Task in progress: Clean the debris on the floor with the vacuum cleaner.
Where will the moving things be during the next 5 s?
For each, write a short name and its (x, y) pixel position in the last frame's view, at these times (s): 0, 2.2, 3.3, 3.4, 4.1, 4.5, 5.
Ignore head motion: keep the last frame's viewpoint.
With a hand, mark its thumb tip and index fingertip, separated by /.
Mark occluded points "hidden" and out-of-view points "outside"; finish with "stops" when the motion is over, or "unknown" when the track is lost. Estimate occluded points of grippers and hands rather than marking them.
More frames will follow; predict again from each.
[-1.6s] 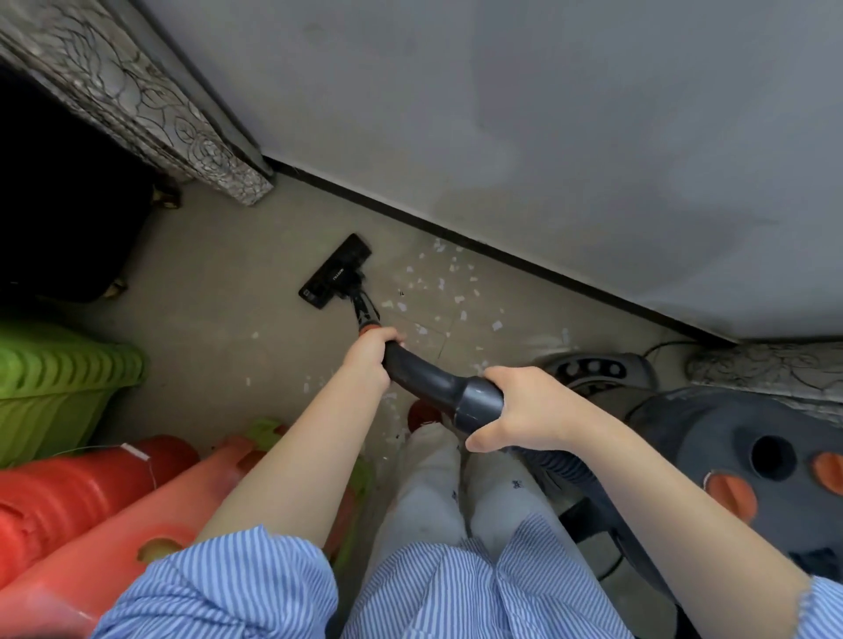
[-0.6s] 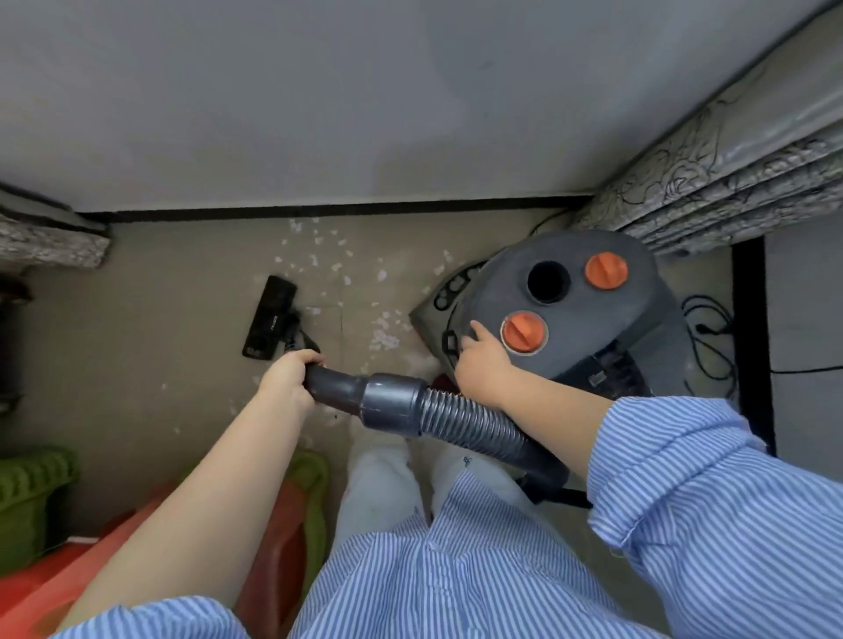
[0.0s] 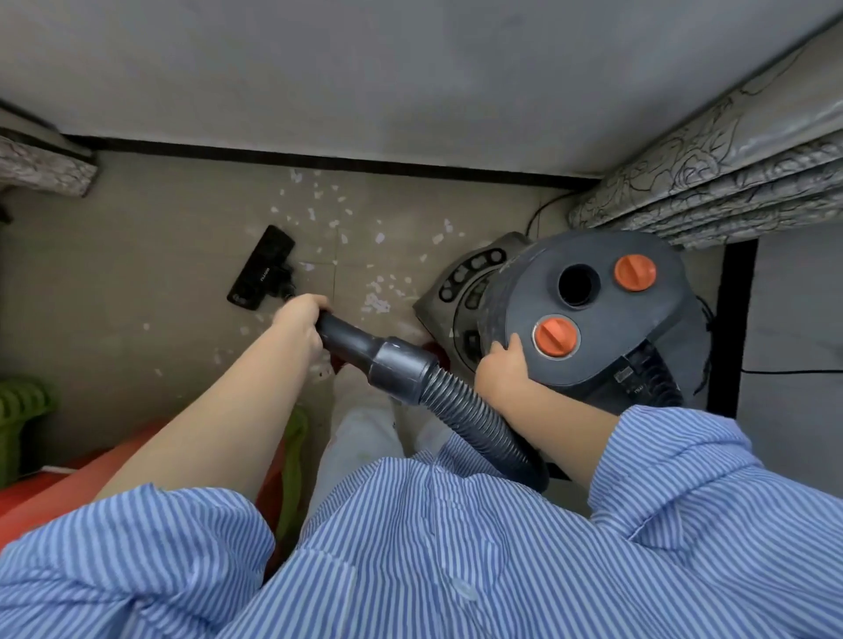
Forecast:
vacuum wand with hose and black floor nozzle: (331, 331) (421, 337) (334, 403) (314, 403) (220, 358) (259, 312) (331, 349)
gray vacuum canister with orange knobs: (580, 323) (689, 323) (673, 320) stops
left hand: (331, 313)/(335, 322) (475, 337)/(458, 351) (343, 372)/(324, 374) (326, 375)/(319, 374) (247, 323)/(235, 329) (280, 284)/(272, 286) (352, 314)/(343, 314)
right hand: (481, 378)/(485, 360) (827, 305)/(817, 309) (406, 478)/(410, 446) (383, 483)/(384, 451) (286, 466)/(304, 409) (317, 411)/(335, 369) (401, 470)/(412, 430)

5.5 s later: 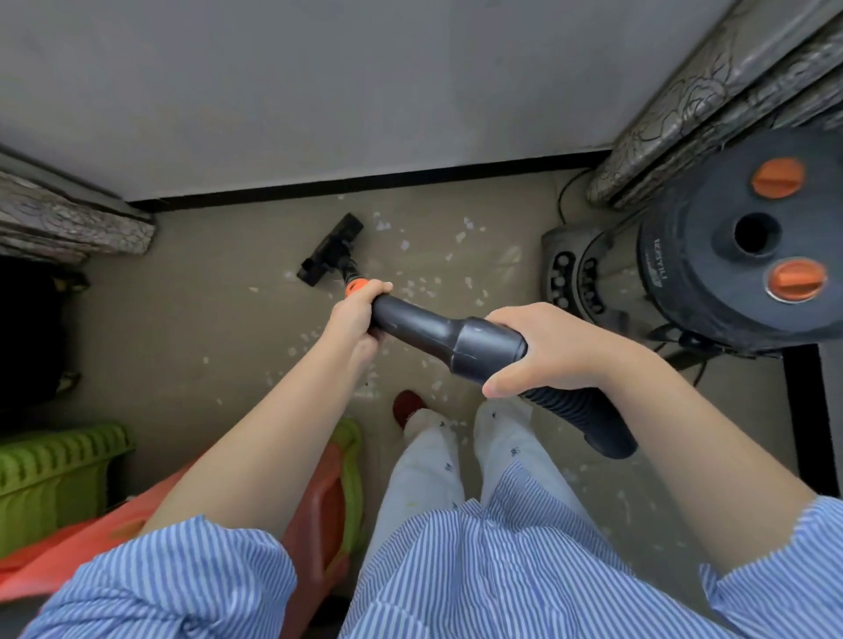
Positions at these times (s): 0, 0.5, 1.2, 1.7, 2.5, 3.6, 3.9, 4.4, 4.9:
vacuum wand with hose and black floor nozzle: (383, 311) (372, 260) (418, 300) (407, 301) (425, 293) (446, 330) (453, 329) (498, 365) (395, 307)
left hand: (390, 289)/(386, 291) (378, 245)/(370, 250) (422, 283)/(419, 284) (410, 279)/(407, 282) (433, 271)/(426, 275) (456, 313)/(451, 313) (463, 302)/(460, 316) (496, 343)/(489, 342) (400, 283)/(400, 287)
right hand: (475, 398)/(484, 361) (448, 323)/(458, 298) (524, 373)/(517, 345) (507, 383)/(506, 348) (497, 376)/(504, 350) (512, 425)/(527, 392) (538, 431)/(543, 393) (540, 445)/(549, 421) (464, 373)/(469, 351)

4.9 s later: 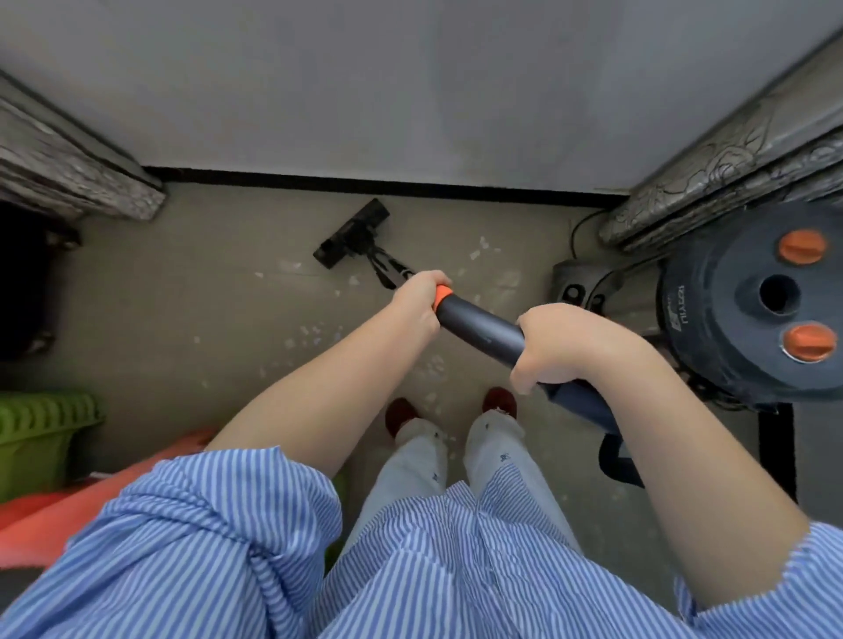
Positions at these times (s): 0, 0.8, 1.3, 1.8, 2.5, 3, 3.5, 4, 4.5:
vacuum wand with hose and black floor nozzle: (450, 311) (289, 325) (388, 333) (497, 351) (423, 301) (349, 225) (404, 259) (484, 340) (502, 331)
left hand: (448, 288)/(448, 292) (295, 306)/(291, 312) (389, 310)/(389, 317) (487, 328)/(485, 334) (415, 281)/(414, 286) (353, 216)/(351, 215) (408, 250)/(404, 250) (475, 322)/(475, 325) (489, 312)/(493, 317)
right hand: (523, 384)/(534, 363) (337, 353)/(339, 342) (450, 382)/(451, 364) (578, 404)/(591, 385) (496, 333)/(507, 321) (393, 261)/(399, 245) (457, 304)/(466, 281) (561, 388)/(582, 369) (565, 380)/(589, 365)

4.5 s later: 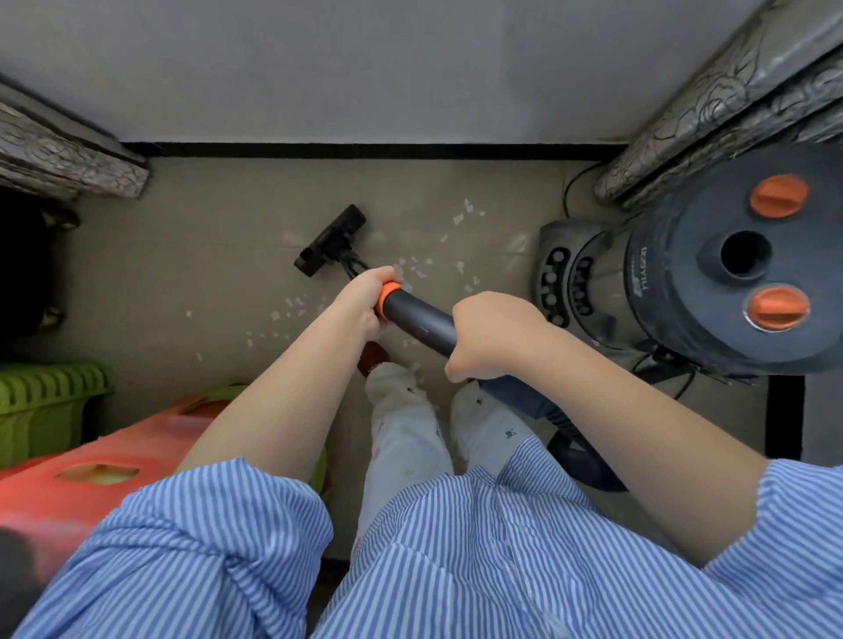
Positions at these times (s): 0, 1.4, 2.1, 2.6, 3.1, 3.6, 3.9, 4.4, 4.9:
vacuum wand with hose and black floor nozzle: (398, 307) (210, 319) (106, 344) (153, 367) (143, 379) (181, 365) (252, 363) (329, 357) (356, 404)
left hand: (403, 285)/(401, 291) (228, 297)/(230, 303) (133, 328)/(130, 331) (171, 347)/(174, 351) (160, 359)/(156, 364) (196, 343)/(193, 349) (255, 339)/(267, 347) (327, 333)/(332, 343) (354, 373)/(353, 379)
right hand: (454, 359)/(469, 345) (249, 353)/(243, 340) (128, 354)/(123, 348) (183, 385)/(178, 373) (171, 394)/(172, 388) (215, 384)/(216, 372) (288, 385)/(289, 368) (380, 393)/(382, 372) (412, 461)/(416, 436)

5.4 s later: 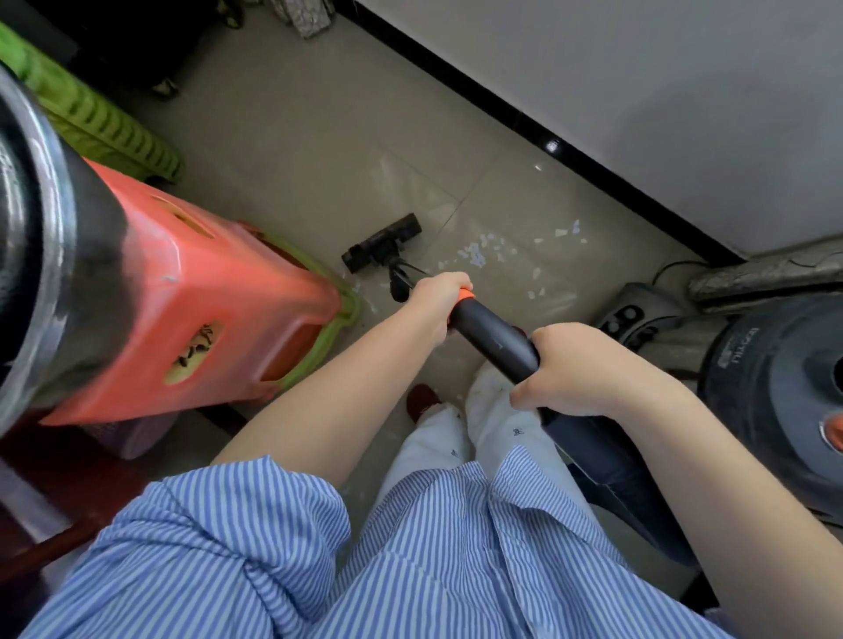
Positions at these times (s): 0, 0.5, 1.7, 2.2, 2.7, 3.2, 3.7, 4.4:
vacuum wand with hose and black floor nozzle: (468, 315) (419, 318) (507, 380) (593, 382) (567, 355) (582, 382) (623, 357) (695, 367)
left hand: (466, 290)/(465, 298) (423, 295)/(414, 302) (497, 351)/(492, 358) (570, 351)/(567, 359) (549, 322)/(531, 325) (568, 353)/(542, 355) (601, 330)/(587, 331) (680, 336)/(649, 335)
right hand: (509, 398)/(531, 382) (452, 388)/(468, 368) (567, 432)/(578, 427) (682, 443)/(705, 435) (643, 423)/(674, 415) (651, 449)/(662, 434) (708, 412)/(713, 396) (779, 434)/(787, 419)

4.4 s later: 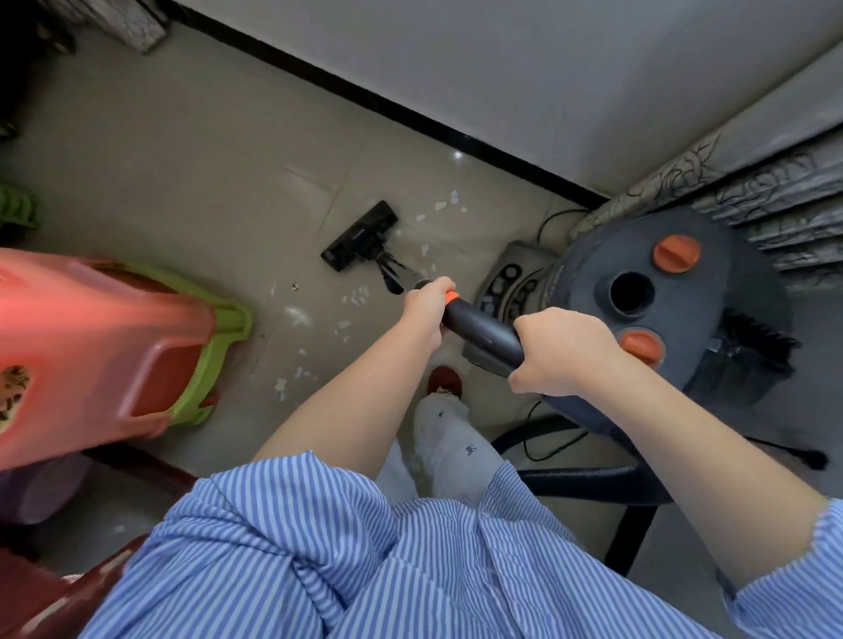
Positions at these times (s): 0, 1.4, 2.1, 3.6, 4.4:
vacuum wand with hose and black floor nozzle: (458, 315) (519, 290) (490, 342) (391, 461) (257, 416)
left hand: (455, 287)/(442, 291) (513, 267)/(503, 267) (494, 322)/(483, 318) (414, 428)/(416, 426) (281, 377)/(280, 376)
right hand: (509, 365)/(520, 349) (559, 359)/(577, 352) (499, 417)/(529, 419) (388, 561)/(402, 575) (268, 503)/(278, 497)

